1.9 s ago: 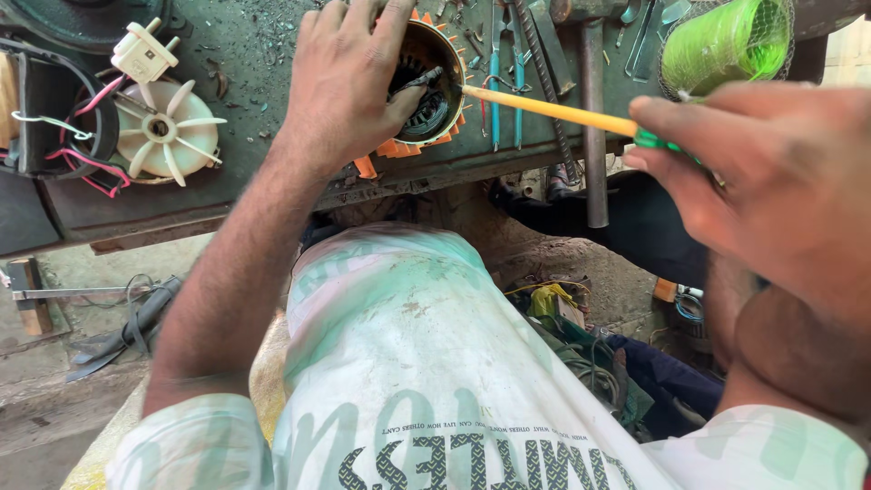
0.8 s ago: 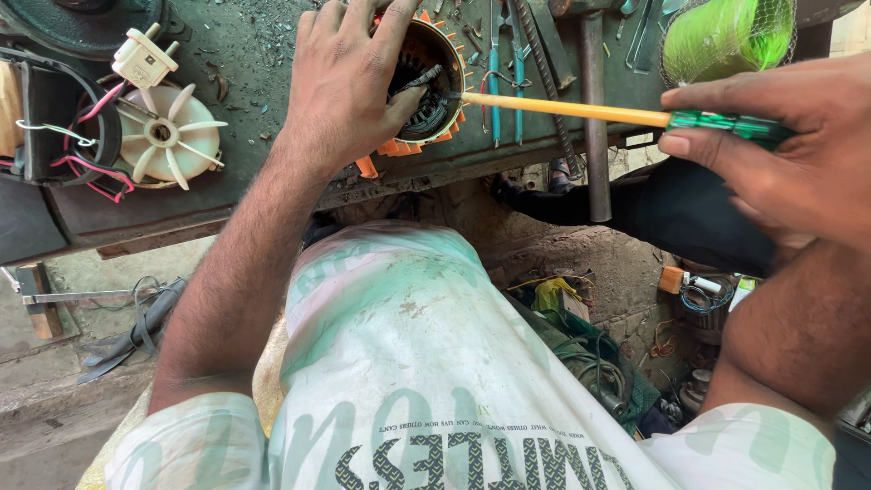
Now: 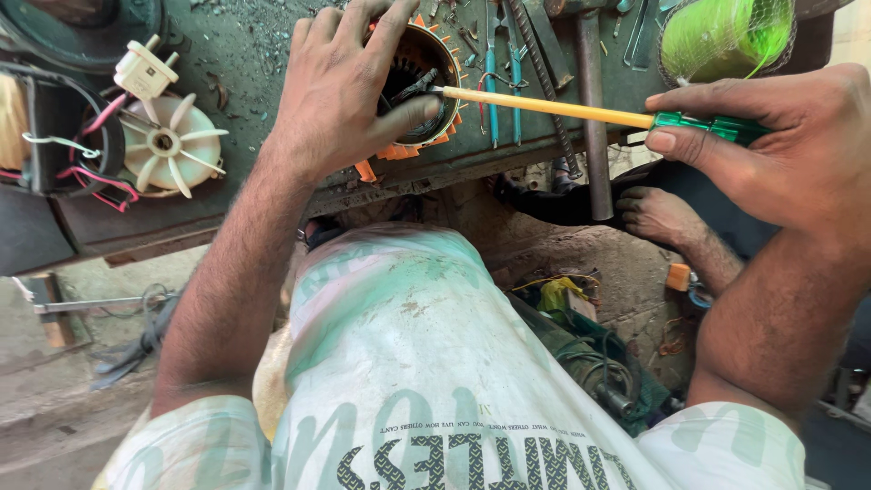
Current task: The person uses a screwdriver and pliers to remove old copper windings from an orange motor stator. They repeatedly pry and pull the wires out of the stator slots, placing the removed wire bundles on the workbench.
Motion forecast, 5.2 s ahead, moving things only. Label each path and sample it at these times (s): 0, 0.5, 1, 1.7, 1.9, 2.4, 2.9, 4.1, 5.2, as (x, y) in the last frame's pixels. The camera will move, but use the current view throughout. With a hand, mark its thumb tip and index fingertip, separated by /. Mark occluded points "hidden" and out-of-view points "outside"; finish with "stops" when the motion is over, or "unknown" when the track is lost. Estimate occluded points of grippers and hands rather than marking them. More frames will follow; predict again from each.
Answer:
yellow screwdriver with green handle: (599, 114) (599, 141) (539, 104) (418, 38) (417, 41) (419, 21) stops
orange finned motor stator: (408, 87) (394, 95) (372, 78) (382, 83) (385, 83) (391, 81) (374, 88) (365, 85) (385, 86)
left hand: (422, 111)/outside (375, 95)/(424, 28) (401, 87)/(380, 81) (371, 116)/(378, 66) (375, 104)/(376, 90) (384, 106)/(359, 83) (351, 109)/(335, 124) (401, 119)/(376, 62) (386, 114)/(406, 68)
right hand: (651, 132)/(660, 91) (615, 198)/(624, 168) (549, 173)/(549, 152) (434, 141)/(441, 94) (433, 148)/(443, 98) (448, 147)/(455, 100) (441, 158)/(453, 119) (448, 146)/(442, 127) (476, 136)/(506, 106)

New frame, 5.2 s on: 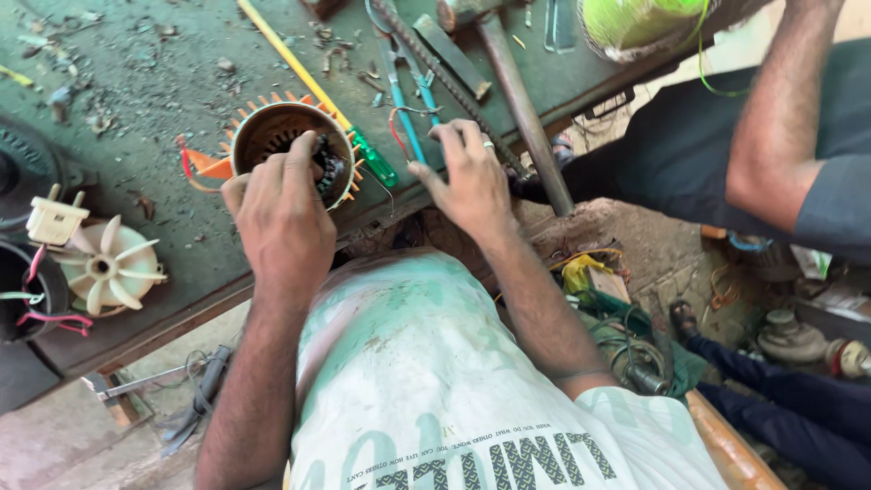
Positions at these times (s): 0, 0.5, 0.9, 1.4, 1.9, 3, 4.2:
pliers with teal handles: (407, 84) (407, 84) (407, 84) (428, 108) (473, 171) (385, 180) (440, 210)
orange finned motor stator: (293, 155) (302, 151) (303, 150) (299, 145) (287, 155) (287, 155) (345, 164)
red and dark wire scrap: (393, 116) (412, 101) (355, 60) stops
left hand: (307, 177)/(310, 132) (320, 177)/(318, 127) (322, 178)/(318, 125) (315, 167)/(309, 117) (442, 260)/(402, 188) (423, 196)/(449, 199) (327, 98)/(321, 72)
right hand: (414, 164)/(435, 129) (419, 91)/(423, 68) (412, 121)/(435, 77) (437, 129)/(434, 128) (549, 266)/(534, 238) (437, 192)/(431, 163) (466, 289)/(481, 274)

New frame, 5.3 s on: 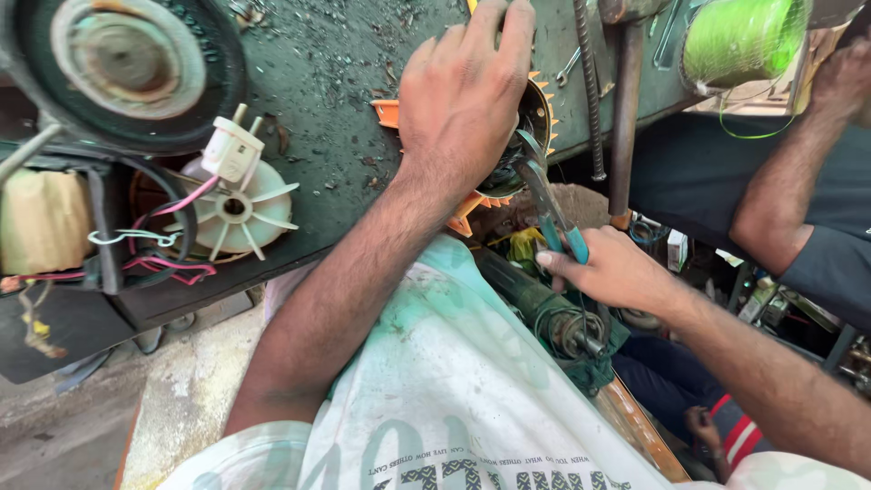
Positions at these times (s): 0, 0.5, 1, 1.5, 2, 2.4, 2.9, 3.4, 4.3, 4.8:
pliers with teal handles: (547, 204) (553, 197) (555, 197) (555, 195) (533, 222) (525, 224) (533, 206) (539, 208) (524, 234) (519, 223)
left hand: (503, 62)/(515, 10) (509, 49)/(515, 18) (503, 47)/(516, 2) (497, 50)/(513, 12) (479, 77)/(499, 40) (471, 79)/(496, 37) (480, 60)/(507, 11) (480, 55)/(502, 24) (468, 86)/(489, 46) (468, 73)/(488, 41)
right hand: (541, 262)/(563, 280) (546, 271)/(552, 264) (558, 274)/(566, 273) (566, 250)/(551, 257) (539, 268)/(525, 275) (521, 261)/(528, 276) (528, 272)/(550, 279) (549, 289)/(526, 234) (527, 277)/(510, 276) (518, 268)/(533, 280)

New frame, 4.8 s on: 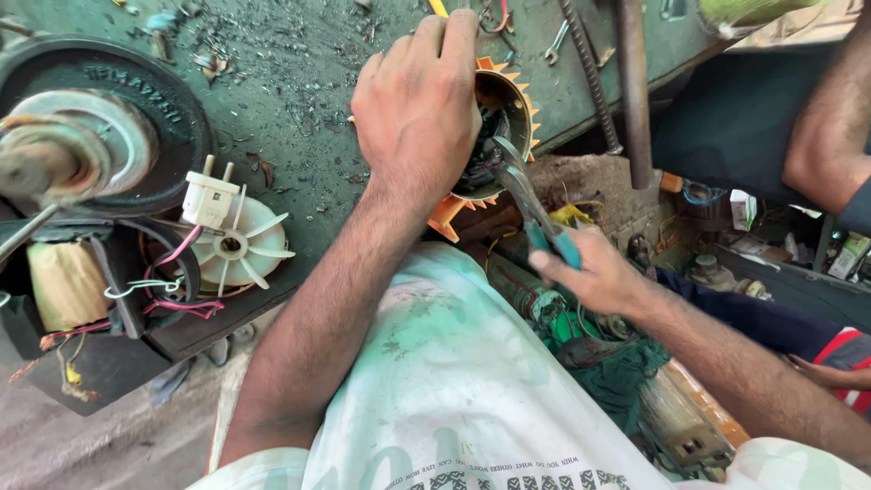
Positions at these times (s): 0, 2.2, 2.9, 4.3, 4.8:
pliers with teal handles: (533, 212) hidden (519, 214) (513, 190) (509, 185)
orange finned motor stator: (474, 136) (479, 90) (470, 128) (458, 111) (460, 108)
left hand: (448, 72)/(460, 38) (478, 9)/outside (450, 55)/(459, 22) (449, 14)/outside (452, 6)/outside

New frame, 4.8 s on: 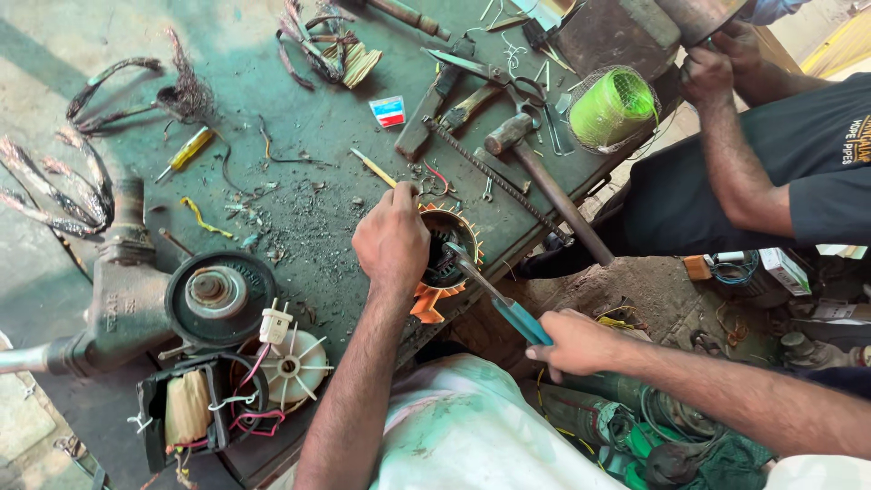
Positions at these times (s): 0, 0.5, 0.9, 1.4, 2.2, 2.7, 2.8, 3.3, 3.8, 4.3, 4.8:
pliers with teal handles: (498, 297) (493, 299) (493, 297) (499, 311) (493, 289) (540, 195) (522, 188) (447, 186) (462, 180) stops
orange finned motor stator: (435, 250) (436, 249) (436, 252) (438, 259) (422, 255) (419, 252) (414, 254) (407, 257) (418, 250) (422, 242) (419, 240)
left hand: (412, 198)/(412, 190) (411, 192)/(408, 192) (414, 196)/(408, 193) (414, 205)/(410, 203) (398, 200)/(391, 197) (422, 274)/(400, 246) (425, 280)/(407, 255) (403, 285)/(388, 234) (401, 274)/(393, 223) (413, 267)/(403, 215) (413, 261)/(403, 210)
right hand: (529, 354)/(550, 352) (522, 354)/(542, 347) (521, 340)/(515, 338) (516, 341)/(523, 348) (534, 312)/(515, 293) (568, 222)/(559, 198) (541, 215)/(533, 191) (462, 204)/(455, 180) (466, 246)/(466, 176) (436, 256)/(435, 179) (426, 238)/(429, 174)

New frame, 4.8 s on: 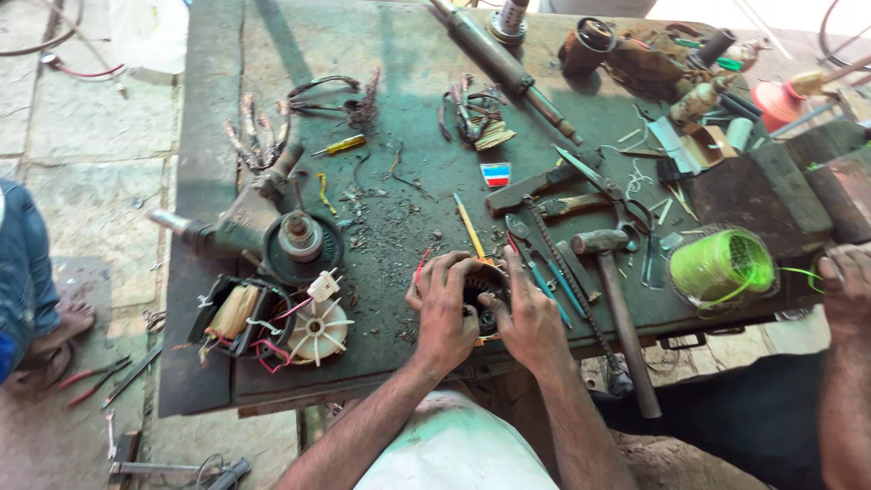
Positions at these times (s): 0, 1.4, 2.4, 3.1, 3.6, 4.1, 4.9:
yellow screwdriver with green handle: (476, 244) (476, 244) (532, 278) (584, 295) (593, 303) (602, 312) (609, 329)
orange finned motor stator: (476, 295) (475, 300) (478, 303) (495, 286) (497, 284) (489, 294) (494, 308)
left hand: (462, 312)/(475, 263) (469, 324)/(463, 268) (481, 261)/(491, 243) (487, 268)/(499, 251) (490, 264)/(498, 247) (487, 278)/(510, 253) (480, 275)/(490, 269)
right hand: (483, 297)/(512, 245) (560, 286)/(564, 268) (580, 310)/(576, 315) (573, 318)/(576, 291) unknown

